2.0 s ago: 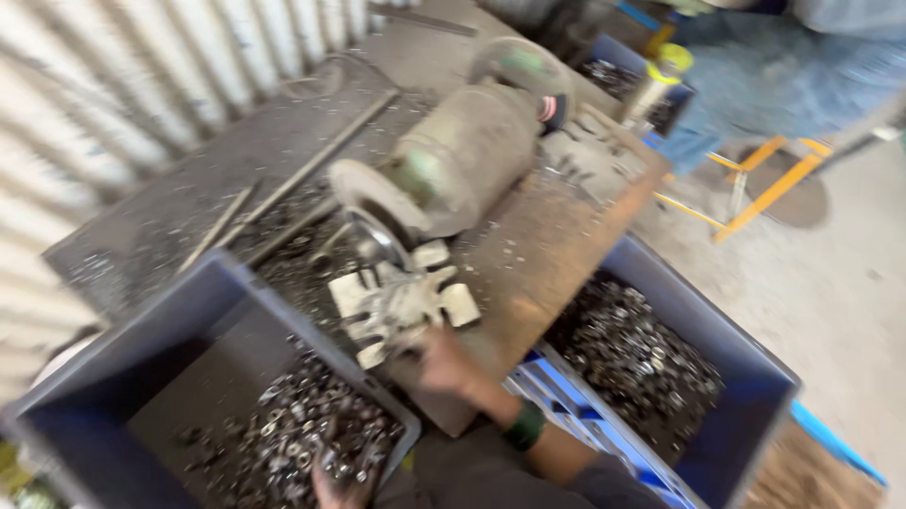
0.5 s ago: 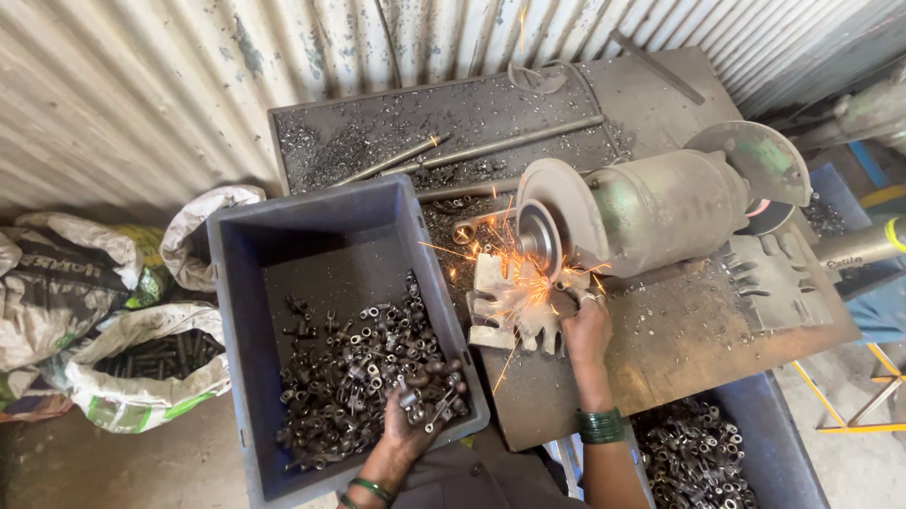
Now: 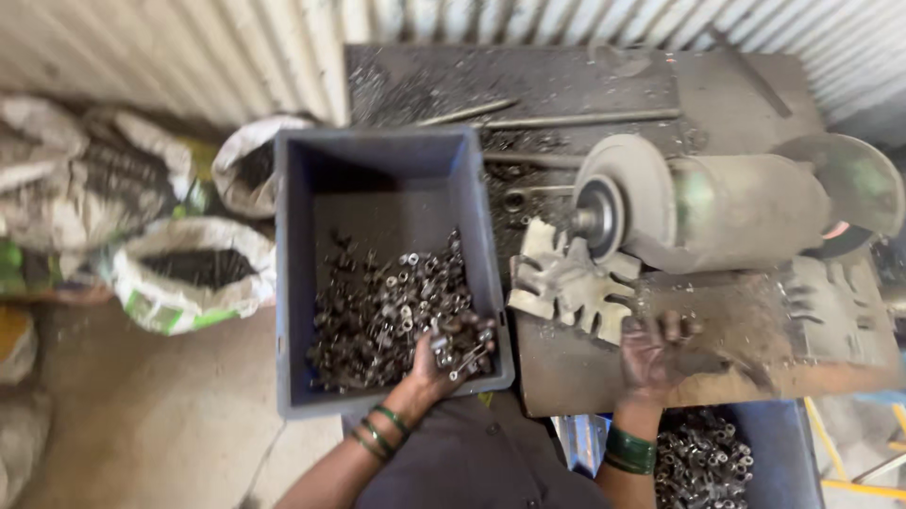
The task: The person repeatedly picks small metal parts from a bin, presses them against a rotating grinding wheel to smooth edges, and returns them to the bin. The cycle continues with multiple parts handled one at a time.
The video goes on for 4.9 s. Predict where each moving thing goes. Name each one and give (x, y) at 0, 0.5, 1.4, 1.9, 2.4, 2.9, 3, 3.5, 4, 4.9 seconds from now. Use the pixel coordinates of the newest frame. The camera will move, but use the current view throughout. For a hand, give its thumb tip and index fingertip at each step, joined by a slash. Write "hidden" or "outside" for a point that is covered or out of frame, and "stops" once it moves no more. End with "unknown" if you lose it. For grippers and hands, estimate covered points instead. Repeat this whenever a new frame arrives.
handful of small metal parts: (462, 348) (478, 355) (465, 349) (457, 351) (457, 351) (461, 349) (464, 348) (467, 348) (463, 352) (458, 347)
small metal rocker part: hidden (510, 330) (592, 289) (604, 277) (604, 274) (605, 274) (623, 292) hidden hidden hidden
left hand: (451, 323)/(476, 319) (472, 325)/(503, 322) (453, 320)/(472, 324) (440, 321)/(464, 325) (437, 317)/(462, 324) (444, 317)/(469, 322) (448, 314)/(471, 321) (463, 316)/(479, 315) (455, 319)/(468, 317) (452, 319)/(461, 315)
right hand: (672, 331)/(669, 320) (517, 345)/(505, 335) (601, 304)/(611, 293) (601, 287)/(617, 281) (599, 280)/(612, 277) (597, 283)/(612, 277) (626, 298)/(631, 285) (460, 343)/(464, 317) (594, 314)/(597, 300) (584, 297)/(597, 293)

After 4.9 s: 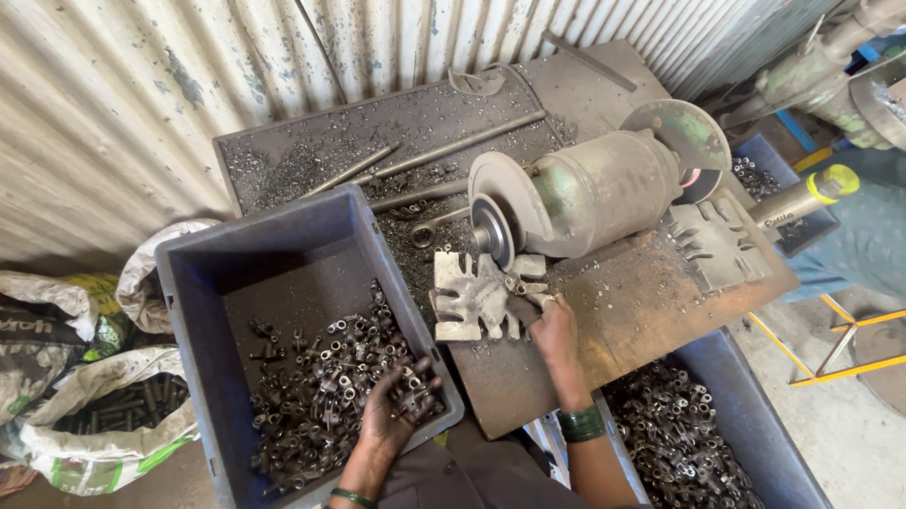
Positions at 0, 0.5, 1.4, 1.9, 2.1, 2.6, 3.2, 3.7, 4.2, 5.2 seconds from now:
handful of small metal parts: (413, 394) (416, 398) (414, 393) (410, 402) (411, 397) (408, 392) (414, 393) (418, 385) (420, 389) (397, 379)
small metal rocker part: hidden hidden hidden (421, 380) (495, 327) (512, 290) (513, 274) hidden hidden hidden
small metal rocker part: hidden hidden hidden hidden hidden hidden hidden hidden (445, 377) (515, 275)
left hand: (398, 369)/(407, 362) (400, 372)/(405, 365) (392, 373)/(407, 366) (401, 383)/(417, 358) (385, 374)/(400, 364) (379, 368)/(392, 353) (401, 381)/(403, 356) (418, 384)/(415, 364) (448, 401)/(428, 378) (396, 379)/(395, 359)
right hand: (511, 305)/(523, 297) (518, 287)/(531, 281) (486, 346)/(480, 342) (425, 396)/(433, 377) (469, 332)/(478, 325) (511, 306)/(522, 293) (516, 282)/(521, 273) (545, 306)/(541, 299) (449, 397)/(443, 371) (517, 287)/(527, 279)

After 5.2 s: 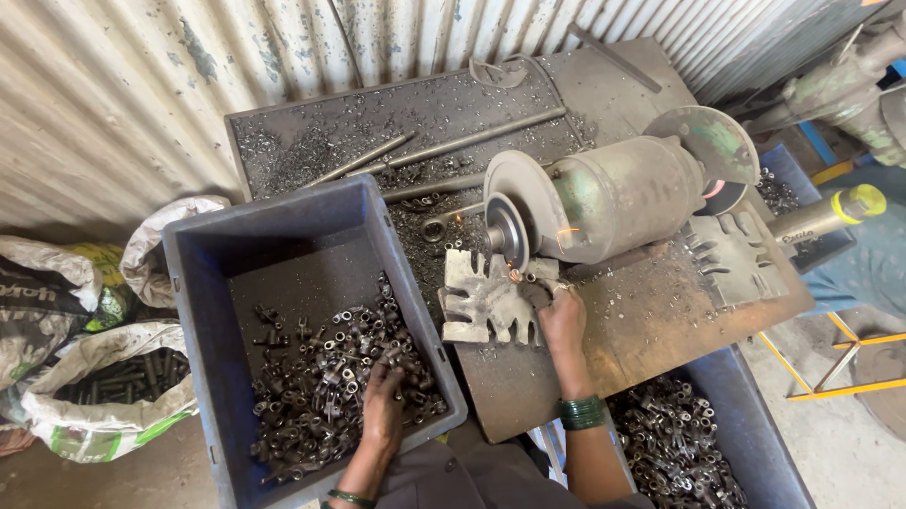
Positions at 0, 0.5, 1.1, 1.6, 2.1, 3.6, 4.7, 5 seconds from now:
small metal rocker part: hidden hidden hidden (516, 298) (537, 282) (526, 278) (543, 299) (533, 321)
left hand: (398, 373)/(398, 352) (413, 370)/(414, 352) (419, 363)/(423, 357) (355, 289)/(289, 264) (317, 325)/(304, 298) (402, 379)/(407, 369) (409, 363)/(414, 361) (399, 362)/(409, 361)
right hand: (527, 289)/(538, 282) (525, 285)/(542, 284) (583, 329)/(566, 334) (520, 309)/(522, 292) (532, 295)/(535, 290) (536, 288)/(546, 280) (532, 314)/(554, 312) (526, 329)/(541, 312)

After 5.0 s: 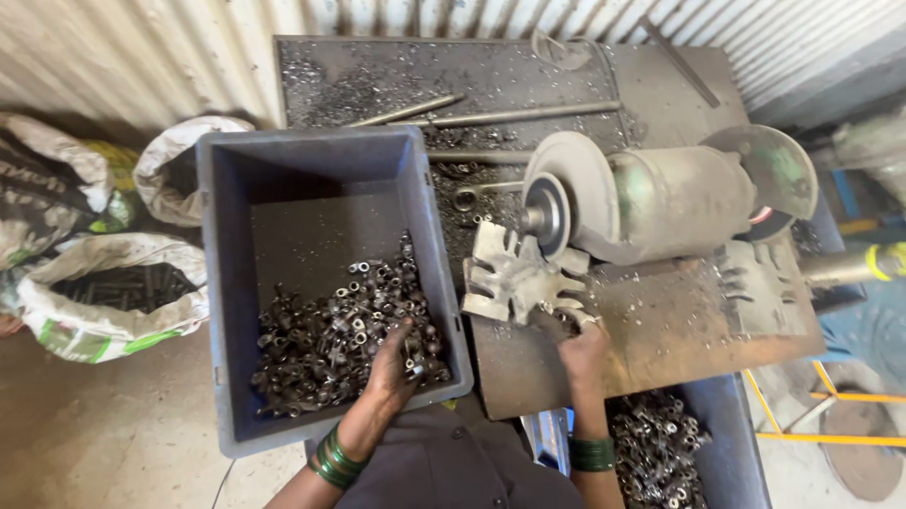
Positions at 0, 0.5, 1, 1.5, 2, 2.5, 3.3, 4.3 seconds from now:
handful of small metal parts: (419, 353) (414, 354) (413, 341) (415, 342) (421, 338) (424, 353) (433, 347) (416, 335)
small metal rocker part: (549, 310) (544, 289) (555, 270) (556, 266) (578, 285) hidden hidden hidden
left hand: (408, 323)/(417, 324) (406, 323)/(415, 322) (406, 325)/(411, 320) (416, 336)/(415, 322) (422, 332)/(424, 323) (437, 340)/(433, 341) (455, 341)/(452, 336) (429, 322)/(434, 319)
right hand: (541, 316)/(559, 303) (541, 304)/(555, 294) (548, 280)/(560, 274) (554, 276)/(568, 270) (581, 293)/(580, 279) (500, 328)/(503, 315) (459, 329)/(458, 317) (465, 324)/(469, 319)

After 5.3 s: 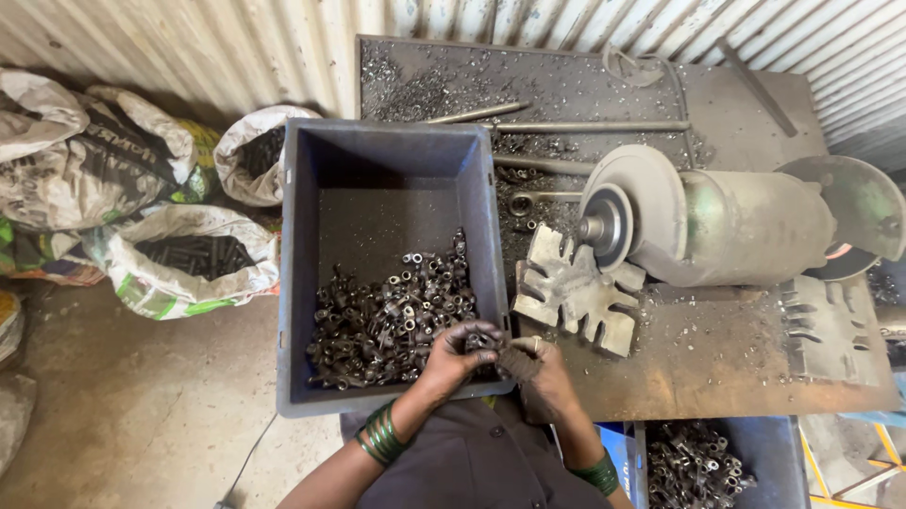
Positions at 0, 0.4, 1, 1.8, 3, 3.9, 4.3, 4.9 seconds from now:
handful of small metal parts: (477, 344) (456, 346) (457, 354) (470, 343) hidden hidden hidden hidden
small metal rocker part: (507, 344) (604, 298) (605, 281) hidden hidden hidden hidden hidden
small metal rocker part: hidden hidden hidden hidden (620, 293) (609, 302) (603, 300) (604, 284)
left hand: (495, 355)/(495, 329) (445, 318)/(459, 317) (456, 329)/(465, 317) (455, 313)/(482, 309) (434, 342)/(430, 278) (421, 338)/(418, 277) (419, 335)/(417, 288) (386, 271)/(389, 271)
right hand: (502, 353)/(496, 349) (608, 314)/(618, 303) (608, 291)/(618, 285) (649, 335)/(633, 320) (608, 303)/(613, 286) (608, 313)/(619, 296) (599, 313)/(609, 303) (598, 298)/(609, 293)

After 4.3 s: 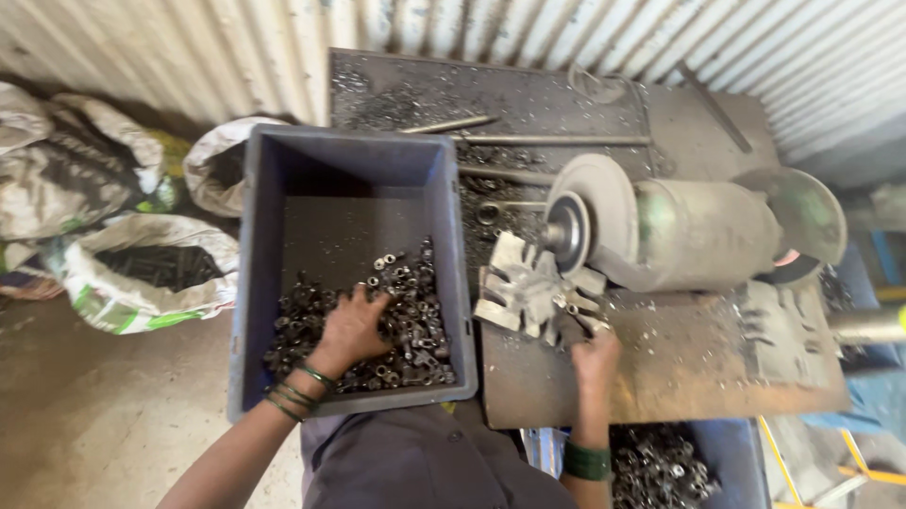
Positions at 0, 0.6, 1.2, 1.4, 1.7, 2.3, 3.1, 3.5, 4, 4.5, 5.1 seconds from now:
handful of small metal parts: hidden (339, 311) (413, 363) (420, 364) (424, 364) (430, 362) (434, 367) (429, 363) stops
small metal rocker part: (568, 307) (567, 291) (570, 287) (566, 285) (560, 283) hidden hidden hidden hidden hidden hidden
left hand: (386, 344)/(385, 296) (351, 278)/(355, 278) (394, 331)/(409, 337) (404, 332)/(418, 337) (412, 332)/(425, 335) (420, 333)/(435, 334) (435, 343)/(448, 339) (425, 335)/(435, 340) stops
right hand: (564, 319)/(574, 309) (561, 304)/(573, 299) (567, 296)/(576, 293) (567, 295)/(579, 292) (565, 295)/(583, 294) (616, 366)/(617, 348) (545, 327)/(554, 309) (563, 328)/(579, 309) (589, 341)/(599, 336) stops

